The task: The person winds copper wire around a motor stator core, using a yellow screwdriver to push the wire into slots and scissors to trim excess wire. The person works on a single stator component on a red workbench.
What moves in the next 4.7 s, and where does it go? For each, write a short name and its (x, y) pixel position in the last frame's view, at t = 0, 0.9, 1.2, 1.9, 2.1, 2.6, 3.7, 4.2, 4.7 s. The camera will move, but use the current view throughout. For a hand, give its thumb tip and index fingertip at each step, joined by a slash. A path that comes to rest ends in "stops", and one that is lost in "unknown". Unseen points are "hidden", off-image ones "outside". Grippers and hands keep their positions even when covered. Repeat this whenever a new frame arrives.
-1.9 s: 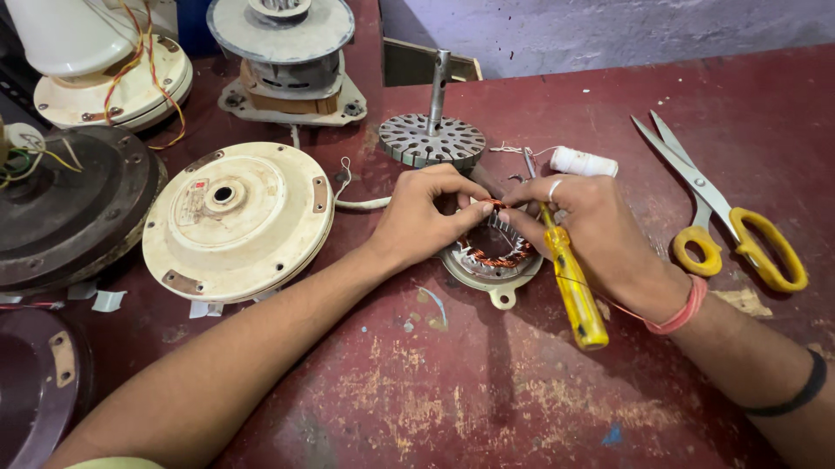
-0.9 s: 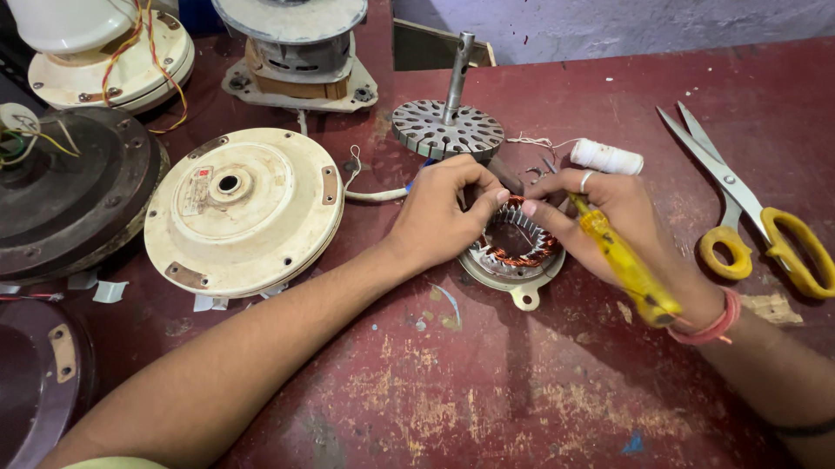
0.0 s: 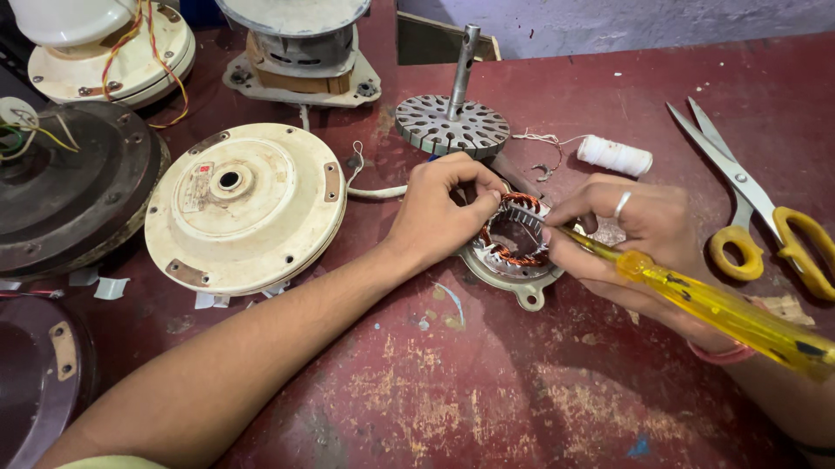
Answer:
yellow-handled screwdriver: (659, 279) (648, 106) (719, 162) (599, 235) (593, 237) (625, 203) (640, 231) (664, 215) (709, 208)
copper-wound motor stator: (515, 244) (520, 244) (520, 243) (521, 245) (519, 246) (521, 245) (523, 245) (524, 243) (499, 220)
left hand: (491, 196)/(498, 189) (505, 206)/(501, 198) (508, 200)/(497, 196) (501, 196)/(500, 188) (510, 200)/(511, 190) (509, 197)/(498, 198) (502, 186)/(499, 184) (489, 211)/(531, 185) (468, 192)/(500, 149)
right hand: (548, 232)/(555, 221) (549, 171)/(552, 165) (588, 179)/(590, 179) (524, 206)/(531, 188) (528, 206)/(538, 188) (532, 196)/(547, 186) (561, 213)/(583, 213) (562, 205)/(589, 200) (611, 158)/(582, 151)

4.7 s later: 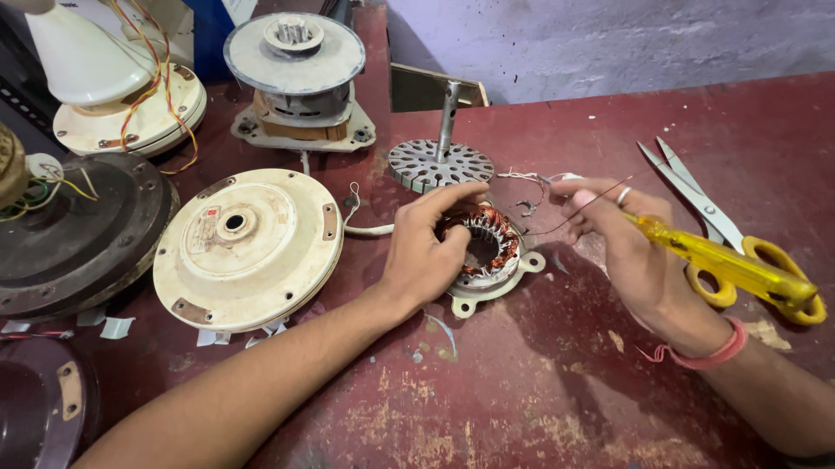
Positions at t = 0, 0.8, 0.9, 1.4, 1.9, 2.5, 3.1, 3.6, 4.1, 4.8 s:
yellow-handled screwdriver: (672, 240) (658, 201) (658, 210) (621, 266) (595, 295) (595, 295) (610, 252) (630, 263) (606, 280) (606, 258)
copper-wound motor stator: (484, 254) (480, 254) (478, 255) (479, 254) (475, 261) (477, 261) (480, 261) (480, 262) (484, 268) (484, 273)
left hand: (454, 229)/(481, 190) (466, 215)/(478, 189) (470, 215)/(478, 189) (464, 221)/(478, 197) (461, 222)/(480, 199) (459, 247)/(489, 206) (460, 238)/(479, 201) (473, 219)/(483, 201) (476, 223)/(486, 214) (490, 233)/(492, 222)
right hand: (581, 196)/(556, 190) (562, 202)/(548, 204) (563, 207)/(550, 207) (520, 243)/(514, 224) (507, 253)/(502, 234) (514, 258)/(504, 239) (518, 238)/(509, 222) (532, 238)/(523, 227) (516, 240)/(510, 230) (510, 234)/(516, 219)

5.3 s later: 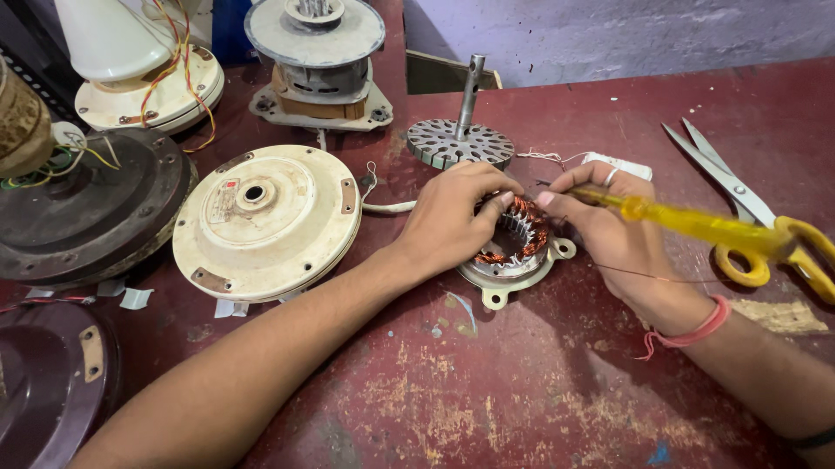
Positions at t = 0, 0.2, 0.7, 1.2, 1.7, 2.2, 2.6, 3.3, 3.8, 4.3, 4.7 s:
yellow-handled screwdriver: (655, 214) (639, 230) (663, 236) (639, 240) (643, 218) (638, 224) (643, 226) (658, 199) (656, 208) (668, 206) (657, 214)
left hand: (505, 199)/(513, 190) (501, 192)/(511, 171) (487, 191)/(497, 178) (488, 203)/(501, 174) (491, 199)/(496, 168) (513, 218)/(514, 171) (513, 214)/(510, 172) (513, 210)/(520, 177) (520, 208)/(521, 181) (521, 206)/(511, 184) (534, 218)/(521, 180)
right hand: (543, 202)/(551, 191) (537, 206)/(550, 195) (568, 184)/(547, 173) (559, 183)/(553, 182) (544, 199)/(542, 182) (538, 201)/(544, 185) (543, 212)/(551, 190) (558, 194)/(570, 185) (555, 206)/(572, 191) (569, 206)/(579, 186) (558, 206)/(577, 192)

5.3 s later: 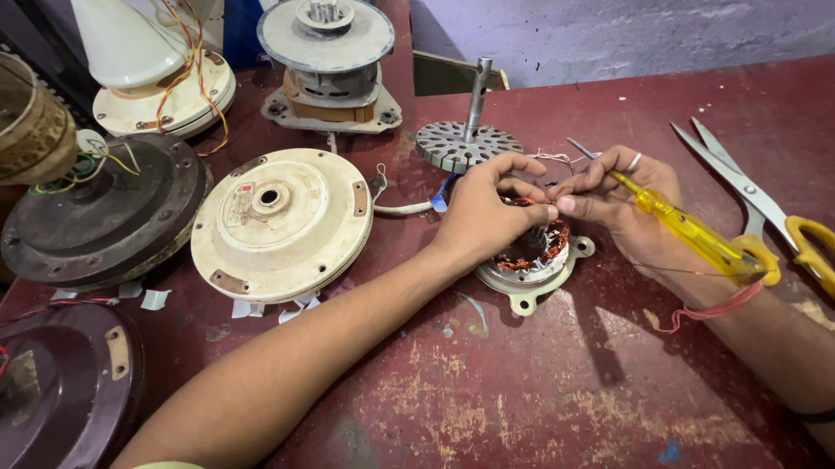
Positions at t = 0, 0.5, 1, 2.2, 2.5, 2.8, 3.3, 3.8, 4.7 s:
yellow-handled screwdriver: (661, 214) (644, 238) (626, 244) (609, 251) (618, 206) (587, 229) (632, 232) (633, 210) (697, 187)
right hand: (570, 201)/(591, 182) (569, 207)/(585, 196) (577, 206)/(590, 196) (568, 212)/(594, 209) (564, 197)/(588, 190) (568, 207)/(589, 204) (585, 185)/(619, 196) (563, 191)/(605, 197) (601, 165)/(636, 161)

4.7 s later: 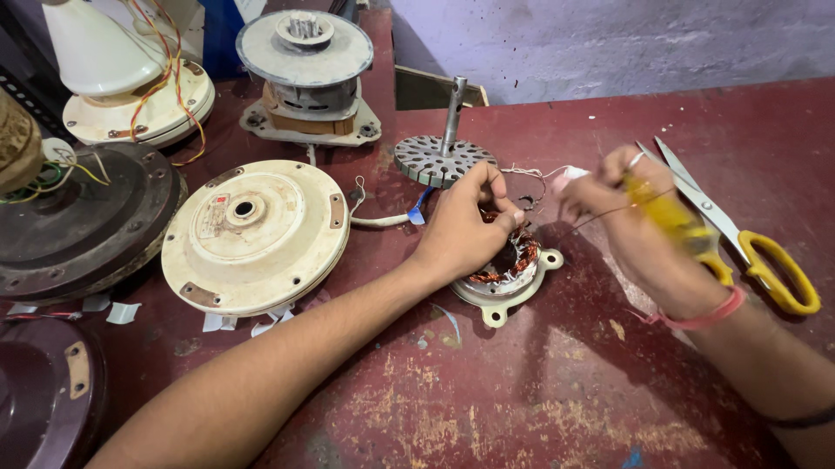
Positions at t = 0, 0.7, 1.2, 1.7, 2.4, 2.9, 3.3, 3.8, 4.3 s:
yellow-handled screwdriver: (652, 205) (639, 194) (642, 199) (605, 239) (609, 240) (726, 141) (590, 232) (588, 240) (588, 240)
left hand: (516, 213)/(498, 196) (514, 212)/(502, 201) (505, 209)/(513, 198) (511, 216)/(507, 218) (510, 219)/(505, 221) (523, 231)/(516, 220) (521, 224)/(512, 219) (508, 210)/(493, 217) (504, 211)/(493, 214)
right hand: (569, 181)/(600, 179) (552, 205)/(577, 203) (553, 192)/(578, 194) (528, 222)/(562, 213) (530, 217)/(537, 203) (643, 138)/(629, 185) (566, 238)/(578, 234) (731, 268)/(748, 229) (706, 275)/(748, 205)

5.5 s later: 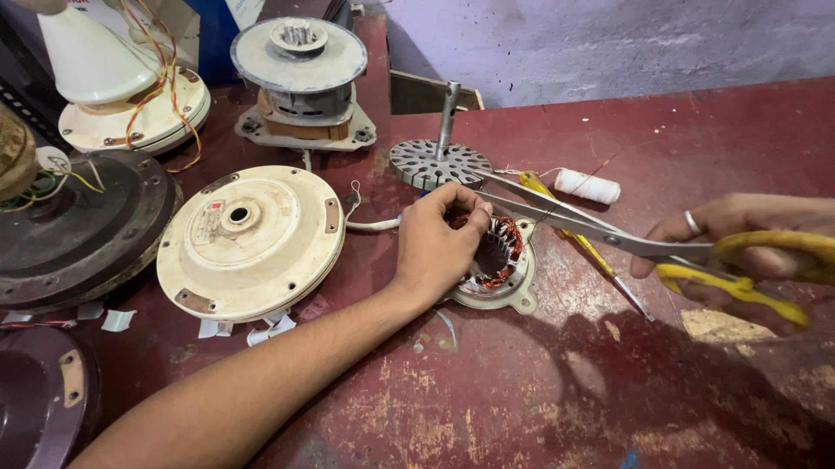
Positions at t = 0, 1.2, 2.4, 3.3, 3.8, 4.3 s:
yellow-handled scissors: (672, 253) (545, 237) (577, 152) (609, 216) (793, 182) (694, 218)
left hand: (486, 205)/(478, 214) (487, 212)/(478, 215) (522, 162)/(522, 131) (589, 223)/(595, 211) (489, 204)/(491, 179) (501, 210)/(489, 181)
right hand: (666, 255)/(644, 274) (561, 272)/(543, 258) (565, 230)/(595, 137) (609, 178)/(600, 161) (773, 101)/(788, 121) (564, 228)/(594, 219)

